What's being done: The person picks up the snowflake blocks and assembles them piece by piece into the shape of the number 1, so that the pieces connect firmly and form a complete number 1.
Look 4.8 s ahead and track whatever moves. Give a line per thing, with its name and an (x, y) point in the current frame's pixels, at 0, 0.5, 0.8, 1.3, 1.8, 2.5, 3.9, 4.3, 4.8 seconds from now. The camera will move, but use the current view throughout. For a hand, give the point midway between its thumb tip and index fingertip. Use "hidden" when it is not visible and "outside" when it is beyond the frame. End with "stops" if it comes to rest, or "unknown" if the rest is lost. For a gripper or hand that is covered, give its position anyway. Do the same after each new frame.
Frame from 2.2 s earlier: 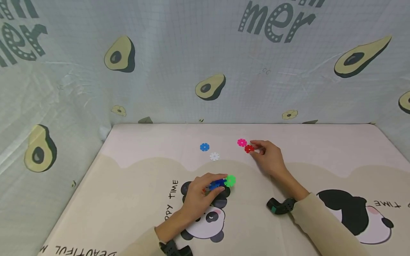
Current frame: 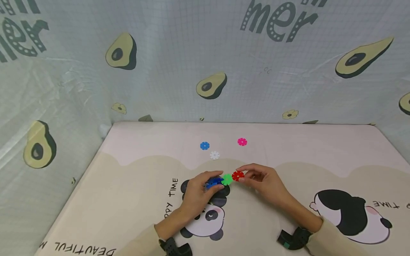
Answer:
multicolored snowflake block chain: (215, 182) (215, 184) (213, 186) (213, 187) (213, 187) (213, 188) (218, 189) stops
red snowflake block: (238, 176) (236, 177) (235, 179) (233, 182) (232, 184) (230, 185) (232, 186) (232, 188) (231, 190)
left hand: (221, 180) (221, 182) (223, 184) (223, 185) (222, 188) (223, 188) (227, 187) stops
right hand: (237, 176) (235, 178) (233, 180) (233, 183) (231, 186) (230, 187) (221, 157) (212, 158) (211, 159)

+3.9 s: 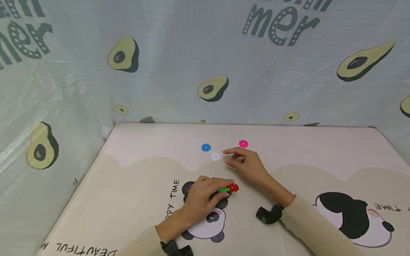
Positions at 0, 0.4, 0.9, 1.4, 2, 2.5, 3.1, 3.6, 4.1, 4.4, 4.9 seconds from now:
red snowflake block: (234, 188) (233, 190) (233, 191) (232, 191) (229, 188) (224, 183) (225, 184) stops
white snowflake block: (216, 157) (216, 157) (217, 158) (219, 156) (227, 160) (235, 173) (234, 182) (234, 184) stops
right hand: (222, 159) (213, 160) (212, 160) (215, 158) (223, 161) (233, 171) (233, 179) (234, 182) stops

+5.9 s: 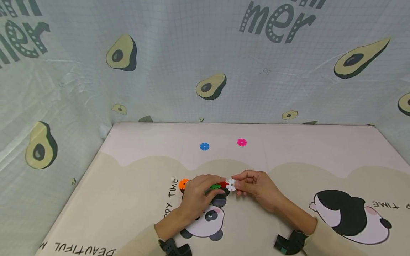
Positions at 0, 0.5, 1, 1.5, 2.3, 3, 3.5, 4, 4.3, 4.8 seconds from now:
pink snowflake block: (242, 142) (242, 142) (242, 142) (242, 142) (242, 142) (242, 142) (243, 144) (243, 148) (243, 156) (242, 169)
right hand: (231, 182) (231, 179) (230, 180) (228, 182) (241, 146) (240, 141) (239, 143) (240, 147) (242, 153) (241, 167)

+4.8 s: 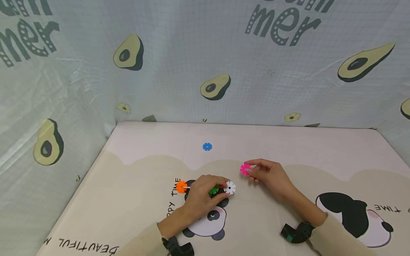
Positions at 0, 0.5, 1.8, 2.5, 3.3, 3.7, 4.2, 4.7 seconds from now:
pink snowflake block: (245, 169) (243, 182) (239, 188) stops
right hand: (244, 168) (241, 181) (239, 191) (237, 193) (236, 195) (236, 194) (240, 178) (222, 155)

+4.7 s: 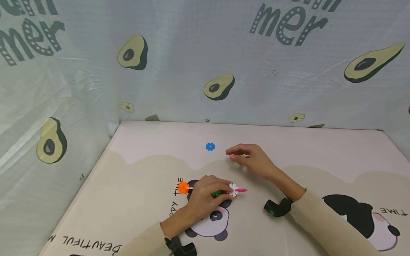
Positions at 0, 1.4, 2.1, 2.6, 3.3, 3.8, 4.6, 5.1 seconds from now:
light blue snowflake block: (210, 146) (210, 147) (213, 150) (220, 156) (227, 156) (240, 168) (253, 185) (252, 186)
right hand: (226, 156) (214, 152) (211, 151) (215, 158) (223, 157) (236, 168) (249, 183) (249, 185)

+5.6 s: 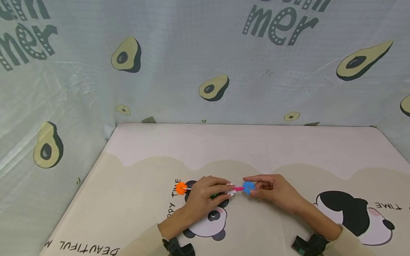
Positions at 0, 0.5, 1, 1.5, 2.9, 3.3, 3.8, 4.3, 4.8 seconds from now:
multicolored snowflake block chain: (214, 195) (213, 193) (212, 193) (212, 192) (216, 186) (217, 184) (220, 182) (226, 169) (232, 167)
red snowflake block: hidden hidden hidden hidden (227, 183) (228, 179) (229, 173) (232, 159) (235, 154)
white snowflake block: (231, 191) (230, 191) (229, 192) (229, 192) (234, 181) (236, 176) (235, 168) (236, 153) (238, 148)
pink snowflake block: (239, 188) (239, 190) (237, 191) (237, 192) (243, 179) (243, 173) (242, 163) (241, 145) (241, 141)
light blue snowflake block: (249, 188) (248, 190) (246, 191) (246, 192) (251, 177) (252, 171) (248, 158) (245, 139) (243, 134)
left hand: (230, 192) (229, 193) (229, 194) (228, 195) (209, 183) (212, 184) (217, 182) (222, 170) (228, 166)
right hand: (245, 186) (244, 187) (243, 188) (242, 190) (247, 175) (249, 169) (248, 156) (243, 138) (240, 134)

